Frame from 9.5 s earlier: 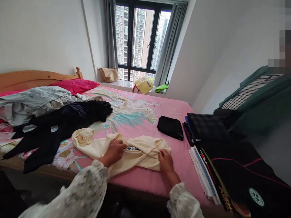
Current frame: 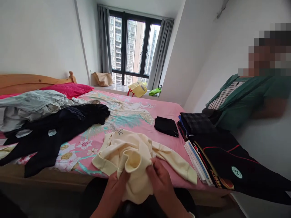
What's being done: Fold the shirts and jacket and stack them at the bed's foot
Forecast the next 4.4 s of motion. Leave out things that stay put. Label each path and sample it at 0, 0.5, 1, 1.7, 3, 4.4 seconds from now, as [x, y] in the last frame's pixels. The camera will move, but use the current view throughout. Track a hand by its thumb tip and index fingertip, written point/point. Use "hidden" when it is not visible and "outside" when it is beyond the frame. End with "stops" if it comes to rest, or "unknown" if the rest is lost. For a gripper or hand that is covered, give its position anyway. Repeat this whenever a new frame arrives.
cream sweatshirt with dark print: [132, 160] [132, 159] [123, 155] [127, 153] [126, 157] [127, 155]
right hand: [147, 167]/[144, 171] [155, 157]/[151, 159] [163, 154]/[162, 154] unknown

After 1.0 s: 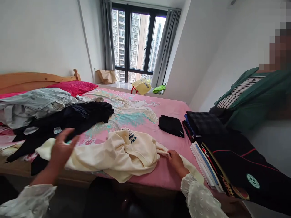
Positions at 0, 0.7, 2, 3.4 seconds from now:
left hand: [82, 135]/[80, 131] [108, 158]/[109, 156] [116, 172]/[117, 165] [111, 167]/[119, 164]

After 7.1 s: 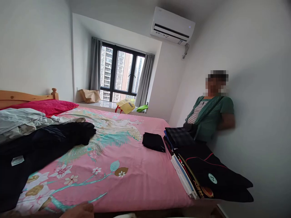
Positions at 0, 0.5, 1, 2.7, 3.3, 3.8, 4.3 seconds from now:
cream sweatshirt with dark print: hidden hidden [165, 204] [131, 167] [132, 168] [142, 174] [143, 171]

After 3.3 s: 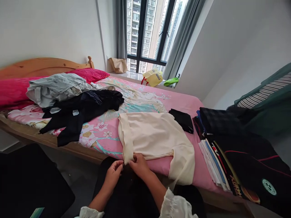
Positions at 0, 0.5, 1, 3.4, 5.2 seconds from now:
cream sweatshirt with dark print: [155, 138] [164, 145] [166, 144] [149, 150] [169, 121]
left hand: [124, 164]/[123, 163] [121, 136]/[122, 135] [136, 131]/[135, 129] [115, 162]/[113, 151] [130, 57]/[128, 67]
right hand: [131, 161]/[131, 158] [182, 183]/[181, 184] [183, 187]/[182, 182] [188, 174]/[182, 167] [249, 85]/[247, 86]

